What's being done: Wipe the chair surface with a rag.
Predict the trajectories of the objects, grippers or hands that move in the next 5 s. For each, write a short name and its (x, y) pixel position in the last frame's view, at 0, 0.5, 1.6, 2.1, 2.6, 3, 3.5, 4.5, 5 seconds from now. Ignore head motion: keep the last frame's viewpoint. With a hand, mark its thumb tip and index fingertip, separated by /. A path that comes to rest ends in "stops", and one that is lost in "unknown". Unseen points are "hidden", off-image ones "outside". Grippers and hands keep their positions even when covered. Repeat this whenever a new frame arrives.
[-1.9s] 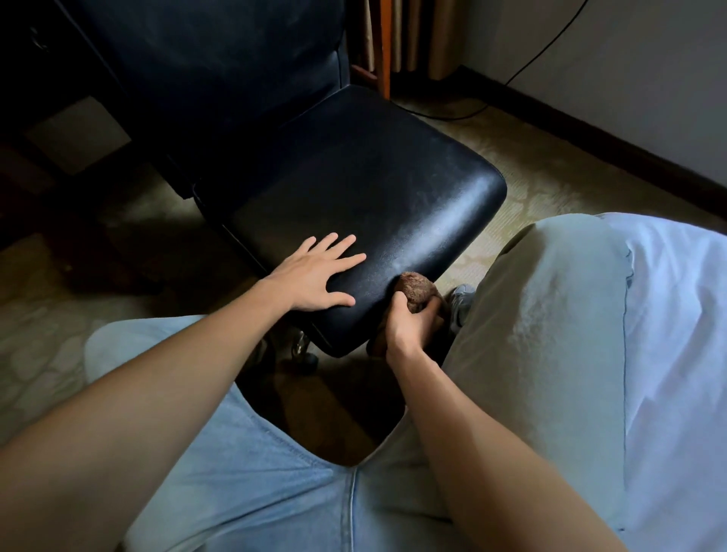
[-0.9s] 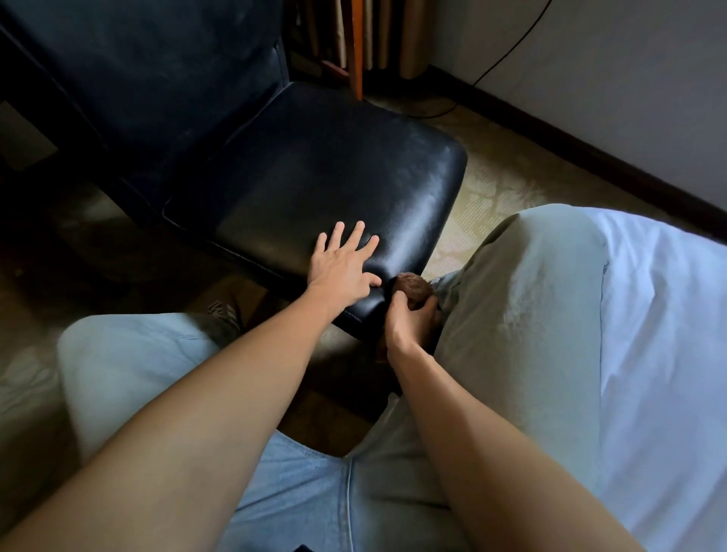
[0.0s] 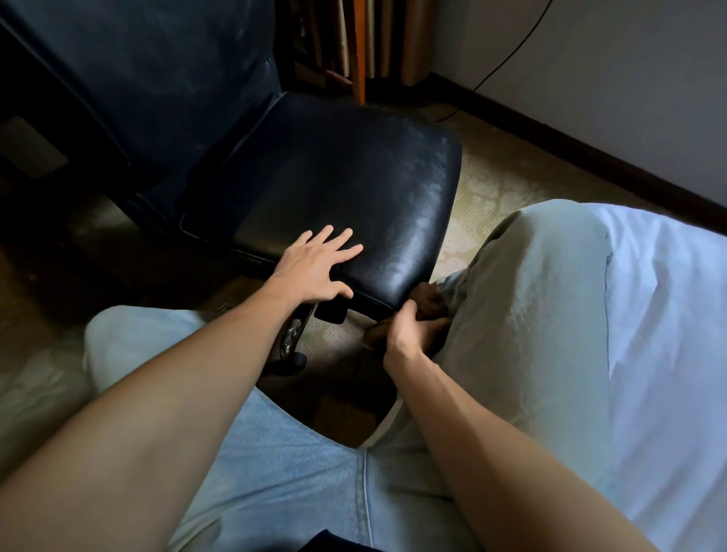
black leather swivel chair: (278, 168) (279, 176) (276, 175) (274, 178) (276, 177) (272, 178) (270, 181) (265, 188) (274, 188)
brown rag: (424, 305) (422, 305) (392, 288) (370, 287) (351, 285) (324, 289) (318, 285) (340, 287) (335, 294)
left hand: (354, 292)/(361, 242) (388, 281)/(383, 234) (334, 255)/(325, 228) (311, 258)/(322, 232) (305, 252)/(315, 228) (305, 232)/(313, 226) (256, 268)/(267, 243) (263, 295)/(279, 256) (286, 287)/(297, 264)
right hand: (414, 305)/(451, 319) (402, 299)/(439, 324) (365, 290)/(401, 289) (342, 296)/(367, 287) (316, 298)/(332, 287) (289, 298)/(311, 276) (292, 296)/(310, 281) (315, 301)/(330, 295) (300, 312)/(315, 308)

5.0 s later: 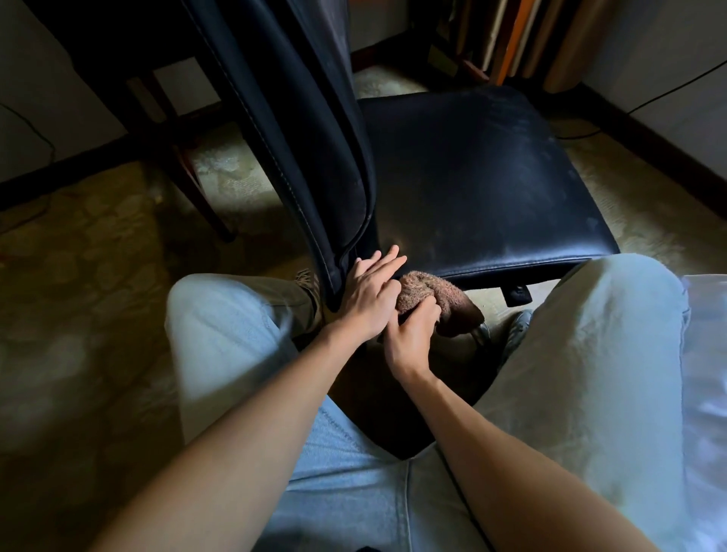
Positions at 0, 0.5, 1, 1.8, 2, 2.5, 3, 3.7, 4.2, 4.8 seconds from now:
black leather swivel chair: (409, 176) (421, 185) (413, 183) (405, 179) (406, 175) (399, 158) (396, 152) (414, 143) (418, 140) (412, 138)
brown rag: (434, 299) (428, 314) (422, 312) (414, 284) (415, 279) (404, 253) (385, 237) (445, 233) (428, 234) (420, 241)
left hand: (391, 278)/(404, 257) (409, 294)/(418, 264) (391, 284)/(402, 260) (398, 260)/(379, 244) (397, 260)/(377, 247) (384, 234)/(361, 228) (361, 225)/(347, 221) (442, 239)/(425, 210) (441, 239)/(431, 217) (431, 245)/(424, 225)
right hand: (393, 306)/(409, 306) (365, 327)/(375, 303) (372, 326)/(379, 317) (416, 270)/(426, 262) (427, 252)/(432, 243) (411, 210)/(405, 199) (393, 196)/(384, 191) (477, 210)/(461, 201) (450, 215)/(449, 207) (445, 225)/(445, 230)

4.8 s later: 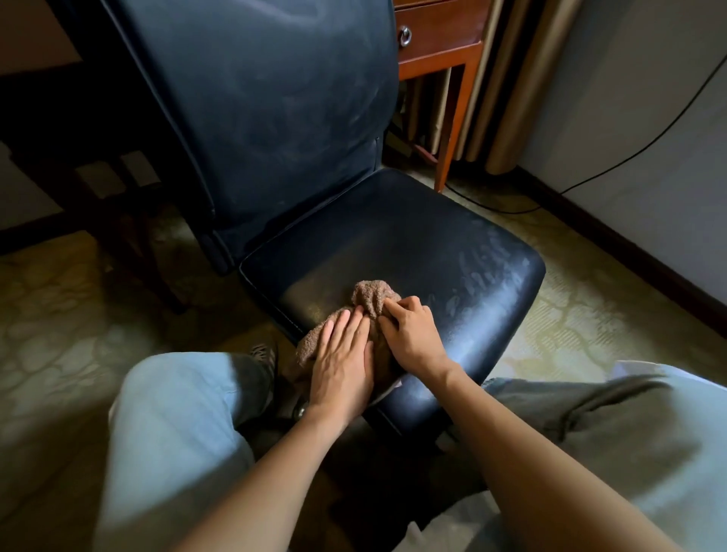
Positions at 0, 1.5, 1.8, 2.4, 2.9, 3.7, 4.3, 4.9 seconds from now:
black leather swivel chair: (346, 237) (355, 228) (355, 230) (359, 227) (359, 223) (362, 225) (363, 215) (375, 215)
brown rag: (358, 336) (391, 333) (422, 320) (453, 288) (457, 261) (472, 254) (477, 273) (468, 283)
left hand: (366, 342)/(362, 318) (417, 334)/(409, 308) (449, 322)/(439, 295) (482, 288)/(475, 268) (493, 248)/(486, 232) (507, 249)/(510, 231) (507, 268)/(512, 250) (497, 270)/(495, 252)
right hand: (382, 319)/(383, 323) (440, 299)/(430, 290) (473, 290)/(464, 279) (503, 270)/(497, 266) (507, 238)/(503, 240) (528, 244)/(527, 253) (524, 262)/(528, 274) (516, 264)/(518, 267)

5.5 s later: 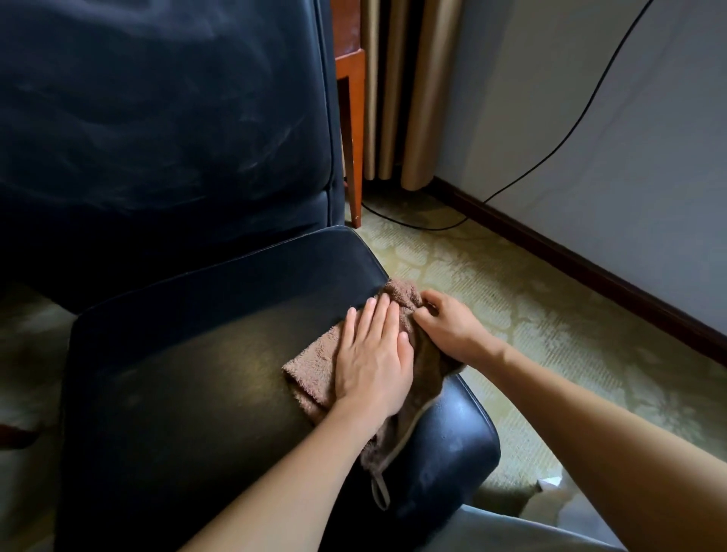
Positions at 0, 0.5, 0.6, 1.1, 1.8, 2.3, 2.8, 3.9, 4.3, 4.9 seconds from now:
black leather swivel chair: (222, 305) (227, 330) (239, 334) (234, 388) (250, 361) (281, 287) (283, 272) (280, 317) (300, 354) hidden
brown rag: (373, 364) (369, 414) (370, 421) (356, 454) (360, 413) (368, 340) (369, 327) (387, 382) (397, 404) (462, 400)
left hand: (401, 334)/(391, 302) (399, 385)/(399, 349) (400, 399)/(401, 364) (389, 437)/(387, 397) (401, 384)/(394, 349) (403, 312)/(396, 278) (400, 299)/(395, 272) (441, 360)/(443, 344) (447, 378)/(446, 349) (455, 388)/(416, 316)
right hand: (417, 310)/(425, 318) (420, 369)/(424, 365) (421, 381)/(424, 376) (410, 409)/(406, 400) (421, 359)/(413, 351) (427, 290)/(423, 275) (406, 280)/(407, 261) (456, 358)/(443, 350) (471, 375)/(456, 384) (485, 360)/(470, 333)

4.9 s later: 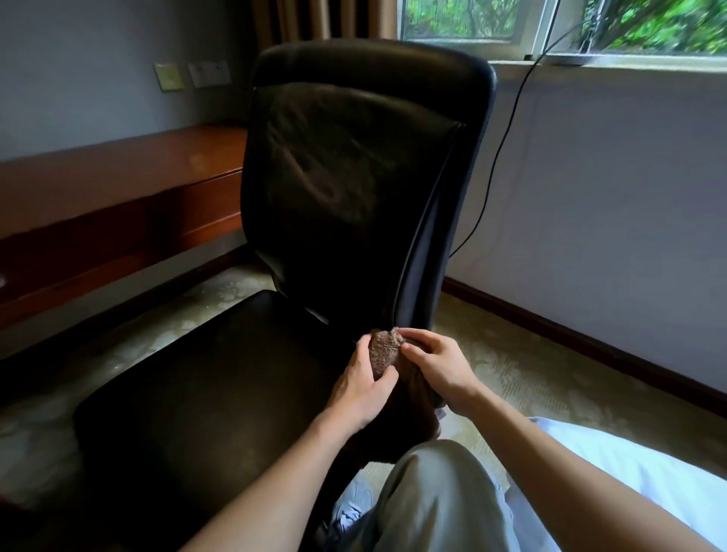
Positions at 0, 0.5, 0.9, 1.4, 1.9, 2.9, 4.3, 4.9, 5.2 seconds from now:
brown rag: (398, 373) (391, 333) (377, 255) (395, 167) (391, 128) (376, 139) (356, 189) (346, 239) (338, 263)
left hand: (393, 366)/(369, 332) (372, 324)/(358, 287) (359, 237)/(353, 196) (387, 134)/(377, 84) (376, 74)/(368, 35) (360, 118)/(341, 71) (334, 215)/(318, 173) (327, 284)/(315, 242) (331, 311)/(314, 275)
right hand: (405, 346)/(395, 333) (394, 305)/(388, 281) (394, 211)/(386, 188) (421, 96)/(404, 74) (410, 36)/(392, 20) (366, 122)/(372, 70) (340, 206)/(336, 166) (344, 271)/(334, 229) (339, 282)/(332, 261)

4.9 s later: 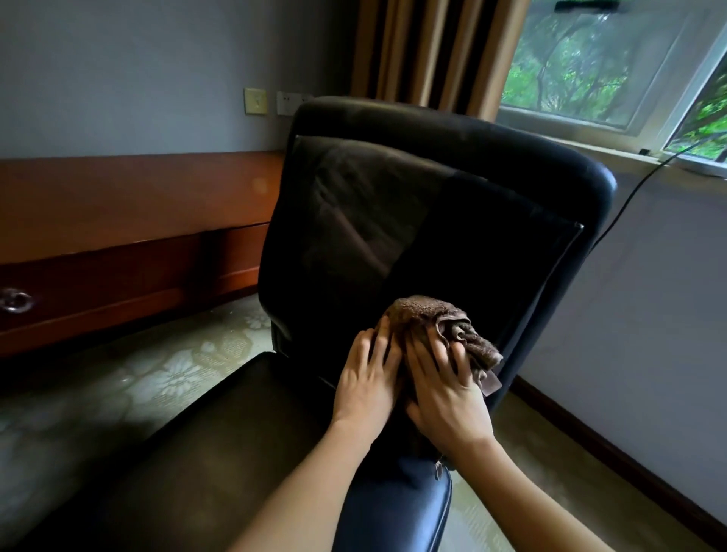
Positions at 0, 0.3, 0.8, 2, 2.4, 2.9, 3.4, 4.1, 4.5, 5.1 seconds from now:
brown rag: (429, 347) (412, 371) (408, 428) (470, 355) (484, 282) (487, 177) (462, 175) (449, 195) (430, 212) (397, 277)
left hand: (393, 395)/(389, 340) (390, 431)/(377, 376) (371, 464)/(369, 418) (417, 378)/(438, 290) (433, 283)/(460, 211) (440, 176)/(459, 96) (423, 173)/(430, 106) (434, 187)/(421, 144) (418, 220)/(396, 182) (386, 291)/(363, 256)
right hand: (420, 388)/(420, 335) (411, 401)/(405, 368) (403, 461)/(401, 439) (465, 381)/(457, 319) (490, 299)/(494, 234) (509, 151)/(497, 122) (455, 176)/(458, 126) (434, 199)/(434, 150) (416, 224)/(412, 175) (388, 296)/(376, 249)

